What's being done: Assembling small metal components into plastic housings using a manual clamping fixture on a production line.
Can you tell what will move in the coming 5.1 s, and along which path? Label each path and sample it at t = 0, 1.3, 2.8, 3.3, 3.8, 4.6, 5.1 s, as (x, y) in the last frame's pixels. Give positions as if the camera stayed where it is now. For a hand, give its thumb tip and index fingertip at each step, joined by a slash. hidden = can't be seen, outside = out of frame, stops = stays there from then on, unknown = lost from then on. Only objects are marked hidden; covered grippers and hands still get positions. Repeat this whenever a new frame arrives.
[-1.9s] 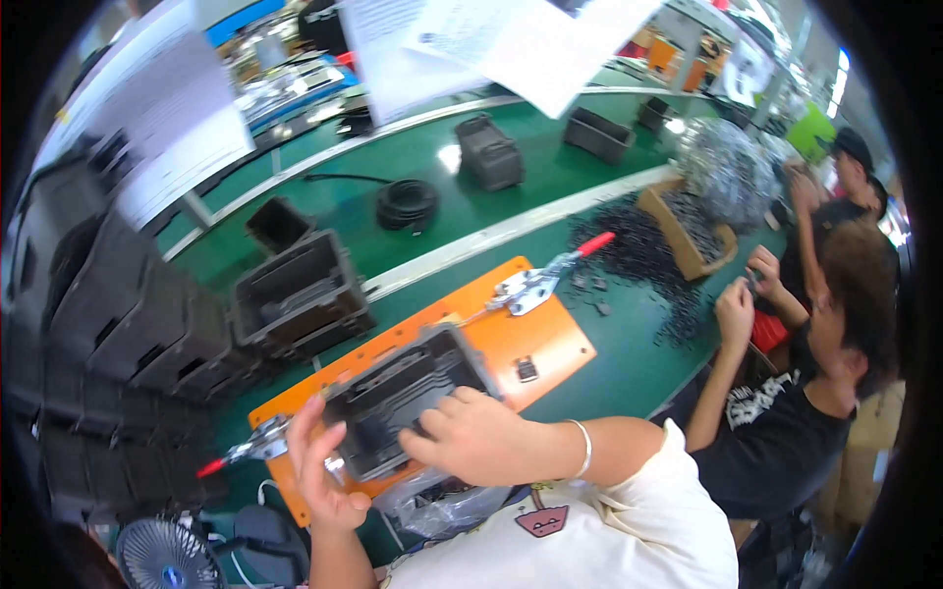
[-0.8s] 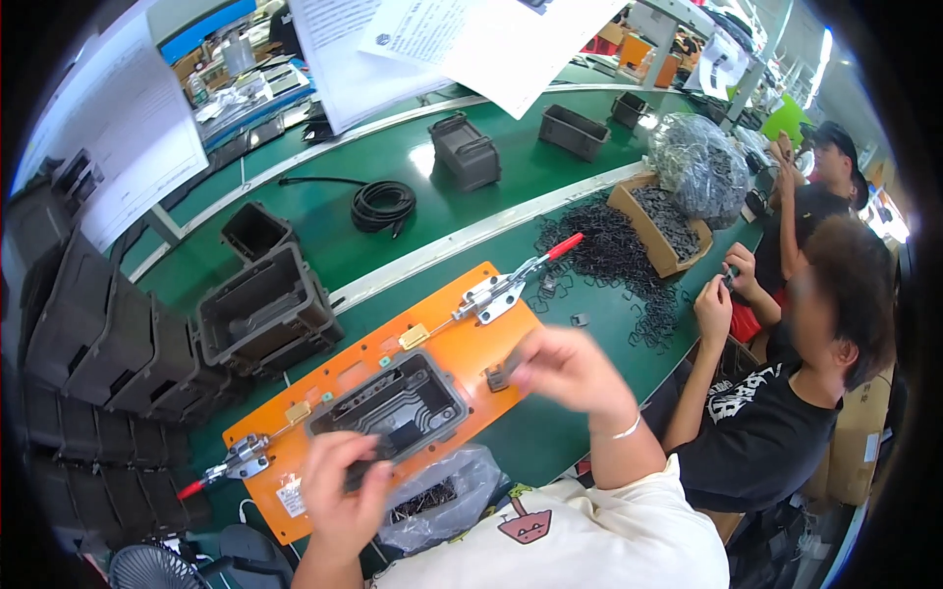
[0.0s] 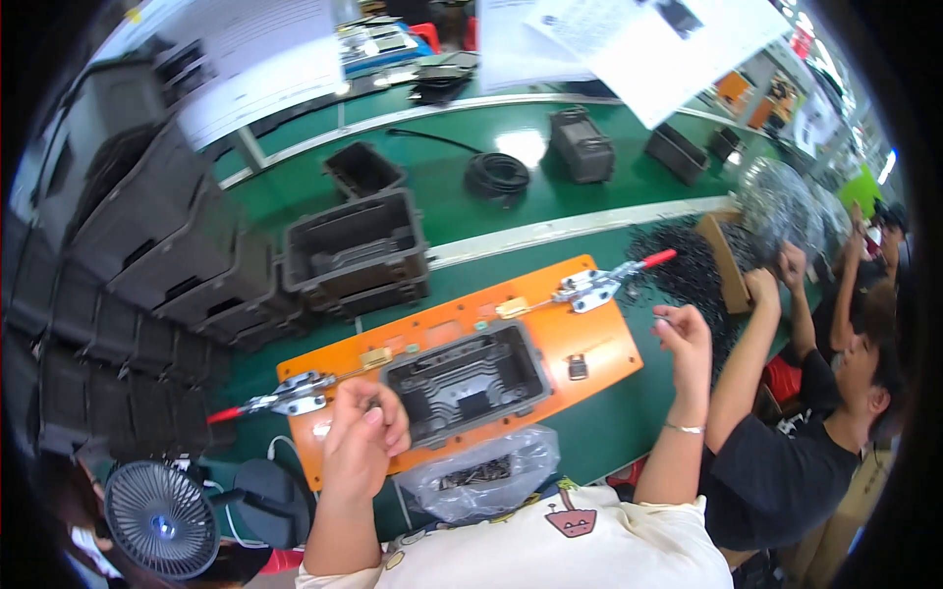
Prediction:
small gray latch with wire loop: (371, 408) (356, 417) (396, 341) stops
small gray latch with wire loop: (662, 322) (488, 310) stops
left hand: (377, 410)/(370, 391) (351, 429)/(339, 416) (398, 345)/(400, 313) (464, 500)/(464, 489) (407, 425)/(409, 413) (370, 378)/(361, 373) (216, 421)/(217, 417)
right hand: (658, 323)/(670, 325) (488, 305)/(487, 300) (494, 367)/(497, 317) (507, 479)/(495, 470) (531, 312)/(529, 306) (420, 354)/(409, 331) (403, 361)/(399, 332)

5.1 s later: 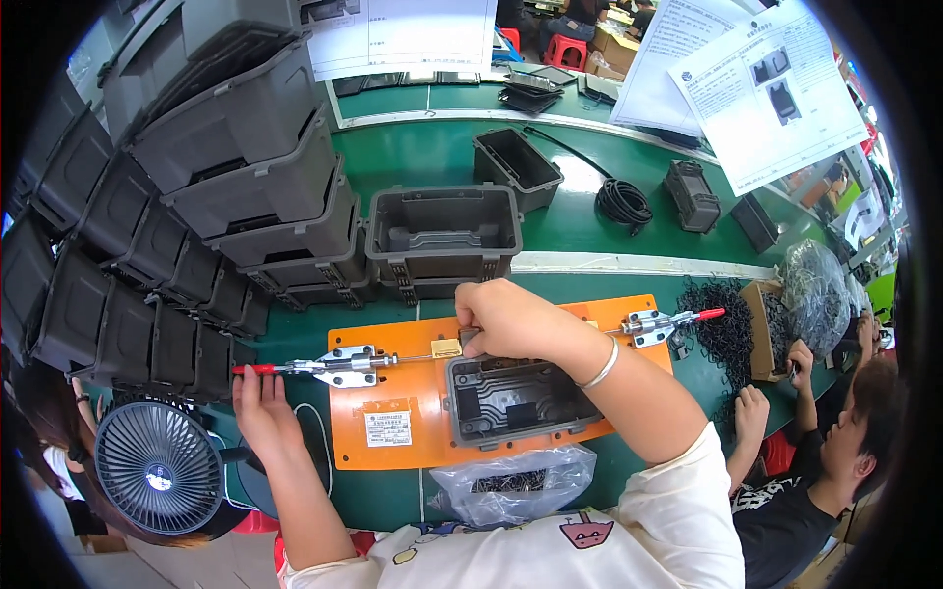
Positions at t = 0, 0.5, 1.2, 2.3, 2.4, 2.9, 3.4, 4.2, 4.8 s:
red-handled toggle clamp lever: (255, 370) (254, 355) (263, 351) (259, 366) stops
red-handled toggle clamp lever: (710, 314) (710, 314) (710, 314) (715, 300) (717, 299) (667, 298) hidden hidden (721, 321)
left hand: (243, 369)/(242, 364) (224, 319)/(236, 335) (252, 317)/(243, 314) (561, 350)/(551, 336) (561, 350)/(552, 336) (558, 349)/(545, 339) (564, 359)/(551, 349) (572, 351)/(554, 342) (460, 402)/(426, 401)
right hand: (468, 355)/(471, 325) (469, 344)/(479, 331) (522, 309)/(533, 283) (749, 252)/(736, 275) (747, 251)/(733, 277) (646, 262)/(653, 299) (638, 281)/(647, 313) (614, 281)/(628, 311) (582, 379)/(606, 369)

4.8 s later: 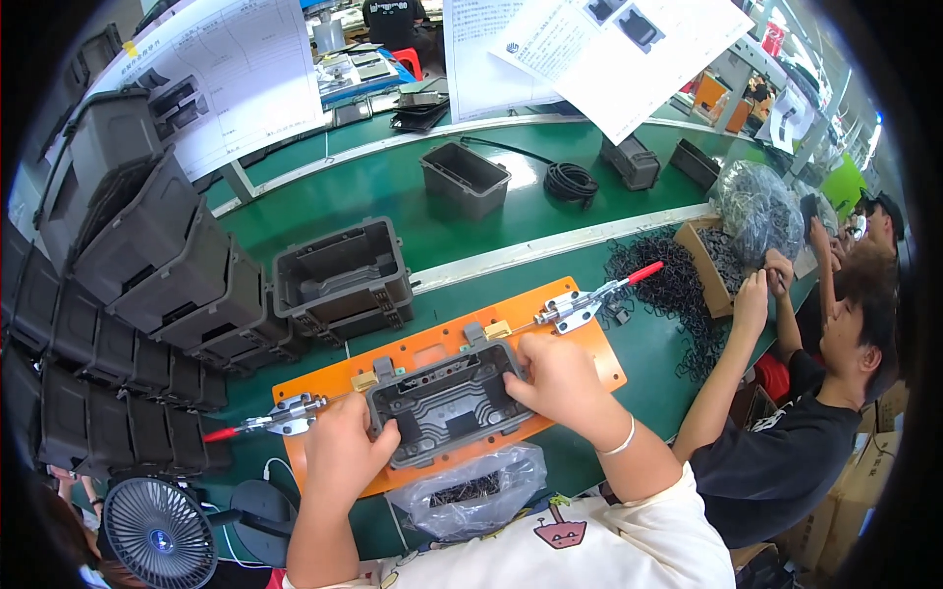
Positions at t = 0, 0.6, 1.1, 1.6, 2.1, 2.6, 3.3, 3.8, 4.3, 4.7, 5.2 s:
dark gray plastic housing: (449, 403) (455, 399) (457, 393) (591, 181) (566, 161) stops
dark gray plastic housing: (466, 178) (466, 178) (466, 178) (466, 178) (483, 164) (495, 326) (450, 389) (452, 396) (448, 402) stops
small gray latch with wire loop: (474, 334) (512, 325) hidden hidden hidden hidden hidden hidden hidden hidden hidden
small gray latch with wire loop: hidden hidden hidden hidden hidden hidden hidden hidden (616, 336) (462, 450) (427, 449)
small gray latch with wire loop: hidden hidden hidden hidden hidden hidden hidden hidden (633, 375) (515, 463) (503, 452)
left hand: (394, 427)/(362, 433) (379, 440)/(350, 455) (384, 410)/(363, 421) (459, 428)/(439, 418) (460, 428)/(439, 416) (479, 439)/(386, 400) (417, 469)/(393, 441) (417, 476)/(388, 460) (387, 459)/(380, 448) (469, 470)/(460, 421) (431, 453)/(422, 437)
right hand: (509, 376)/(529, 361) (532, 383)/(568, 379) (525, 415)/(555, 415) (634, 201)/(646, 209) (499, 209)/(497, 189) (428, 419)/(406, 392) (478, 440)/(454, 419) (613, 329)/(630, 306) (624, 338)/(615, 331) (477, 433)/(460, 441) (469, 401)/(451, 417)

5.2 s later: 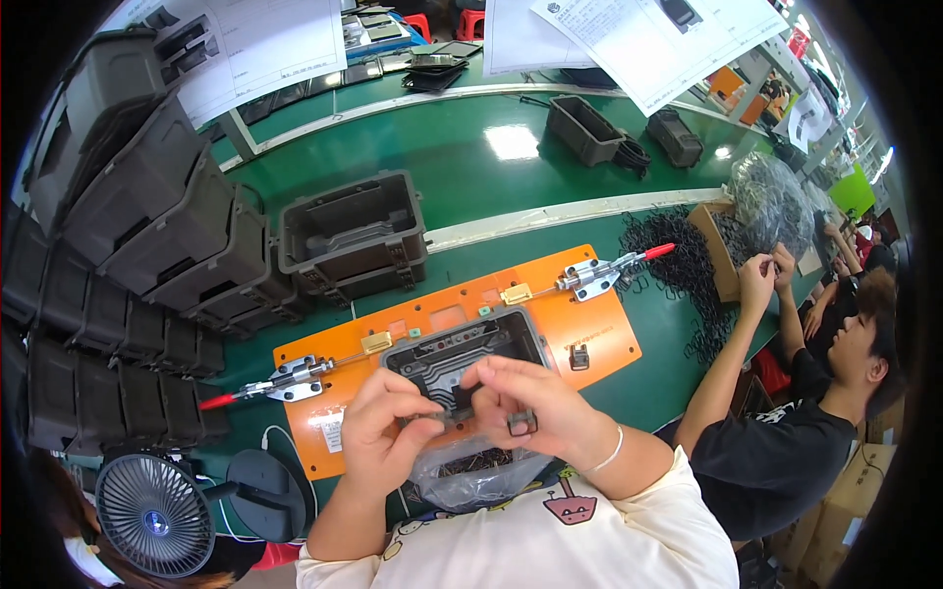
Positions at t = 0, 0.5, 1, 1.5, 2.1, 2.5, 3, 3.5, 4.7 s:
small gray latch with wire loop: (442, 418) (411, 416) (383, 414) (359, 412) (350, 381) (358, 377) (349, 369) (370, 360) (395, 327)
small gray latch with wire loop: (522, 423) (501, 403) (481, 384) (494, 296) stops
left hand: (446, 422)/(438, 405) (492, 480)/(493, 462) (477, 449)/(472, 436) (367, 415)/(369, 396) (354, 390)/(344, 371) (356, 383)/(354, 362) (347, 375)/(347, 355) (363, 364)/(357, 351) (396, 328)/(388, 329)
right hand: (487, 367)/(468, 384) (462, 406)/(482, 410) (488, 394)/(486, 384) (498, 290)/(496, 281) (494, 310)/(495, 291) (495, 315)/(490, 297) (496, 301)/(488, 289) (501, 306)/(481, 282) (492, 354)/(499, 294)

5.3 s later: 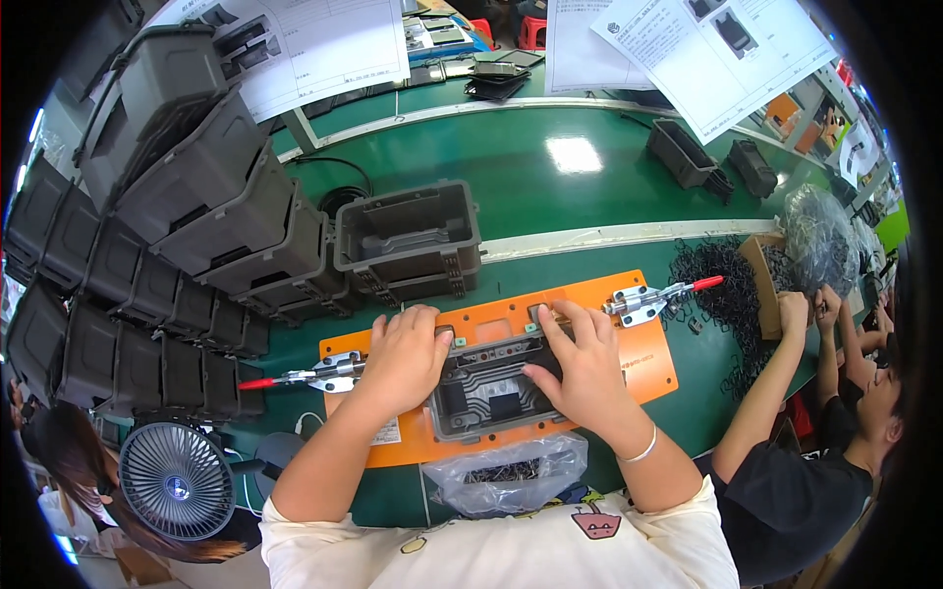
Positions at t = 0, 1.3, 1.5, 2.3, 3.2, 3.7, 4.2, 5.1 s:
left hand: (445, 334)/(432, 316) (463, 482)/(478, 470) (427, 376)/(428, 365) (420, 361)/(421, 344) (214, 339)/(225, 357) (401, 332)/(386, 349) (341, 342)/(321, 329) (540, 344)/(525, 322)
right hand: (533, 370)/(547, 312) (556, 423)/(543, 420) (577, 320)/(574, 310) (460, 337)/(453, 312) (452, 338)/(457, 320) (451, 338)/(459, 321) (711, 266)/(733, 262) (585, 275)/(586, 242)

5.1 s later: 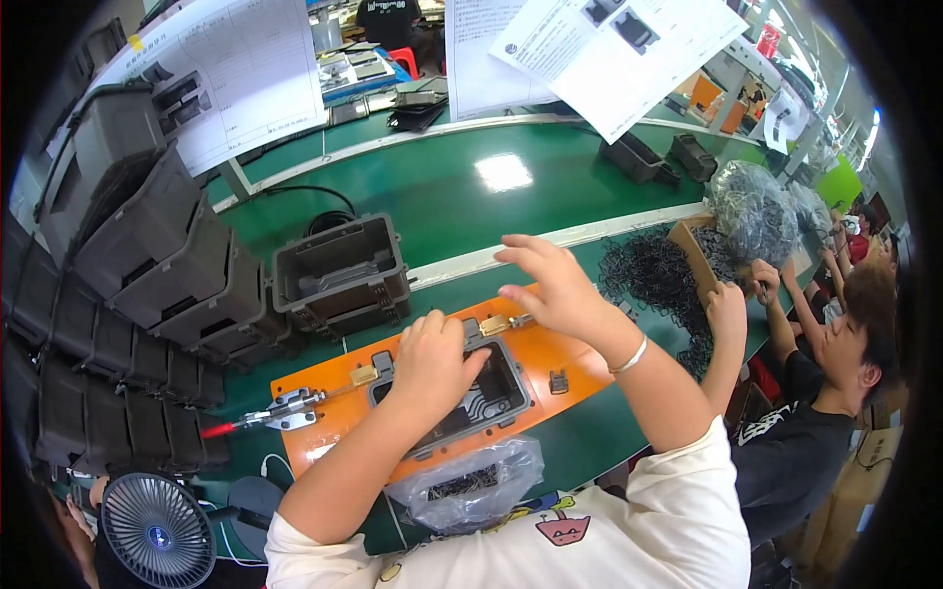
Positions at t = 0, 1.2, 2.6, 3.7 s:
dark gray plastic housing: (454, 395) (438, 391) (499, 179) (499, 179)
dark gray plastic housing: (337, 268) (337, 268) (386, 293) (442, 380)
small gray latch with wire loop: (382, 361) (348, 348) hidden hidden
small gray latch with wire loop: (558, 381) (558, 381) (558, 381) (585, 356)
left hand: (477, 358)/(459, 340) (373, 416)/(365, 412) (386, 365)/(387, 351) (430, 453)/(442, 434)
right hand: (509, 286)/(506, 255) (521, 384)/(550, 383) (574, 243)/(579, 231) (585, 347)/(574, 343)

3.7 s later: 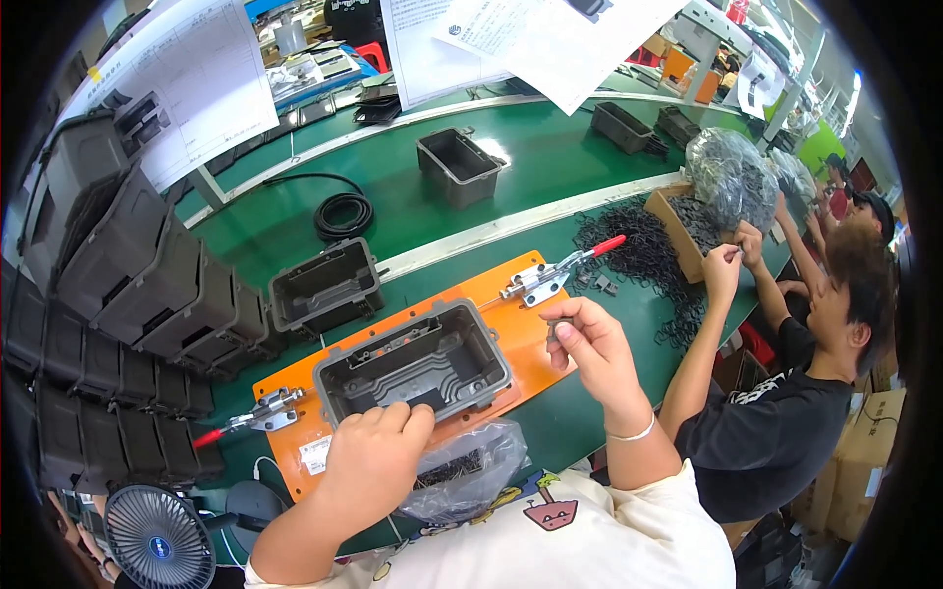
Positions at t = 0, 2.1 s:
small gray latch with wire loop: (558, 334) (436, 318)
left hand: (408, 444)/(419, 424) (467, 440)/(428, 396)
right hand: (557, 325)/(546, 322) (590, 294)/(601, 285)

